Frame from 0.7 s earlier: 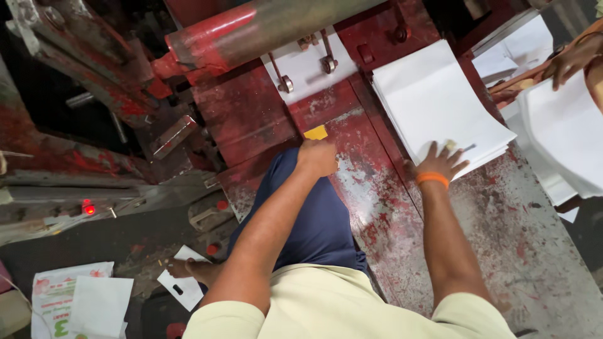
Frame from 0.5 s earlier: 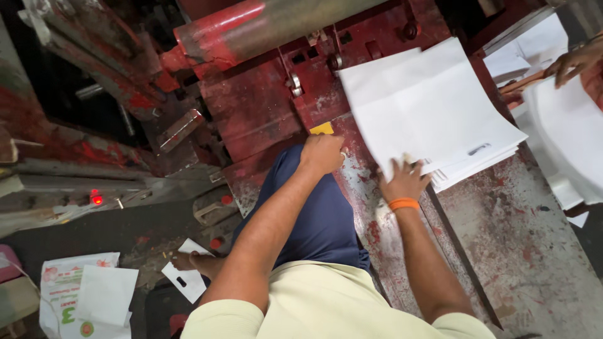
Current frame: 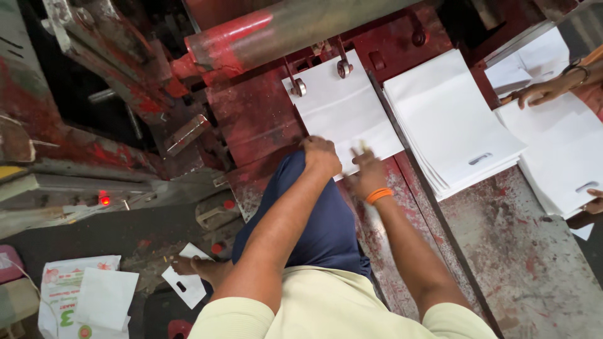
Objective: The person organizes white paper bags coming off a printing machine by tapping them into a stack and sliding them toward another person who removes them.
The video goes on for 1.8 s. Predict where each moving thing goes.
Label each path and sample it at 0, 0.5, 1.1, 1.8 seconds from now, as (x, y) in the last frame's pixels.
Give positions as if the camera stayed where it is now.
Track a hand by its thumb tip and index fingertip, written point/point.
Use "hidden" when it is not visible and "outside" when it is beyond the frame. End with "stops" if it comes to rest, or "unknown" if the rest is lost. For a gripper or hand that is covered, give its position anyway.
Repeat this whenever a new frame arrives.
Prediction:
white paper bag: (452, 118) (419, 119) (343, 111) hidden
white paper bag: hidden hidden (451, 117) (357, 132)
left hand: (336, 159)/(326, 142) (347, 154)/(343, 141) (334, 156)/(325, 135) (345, 154)/(338, 151)
right hand: (345, 176)/(354, 154) (387, 164)/(403, 152) (355, 164)/(363, 140) (342, 191)/(353, 178)

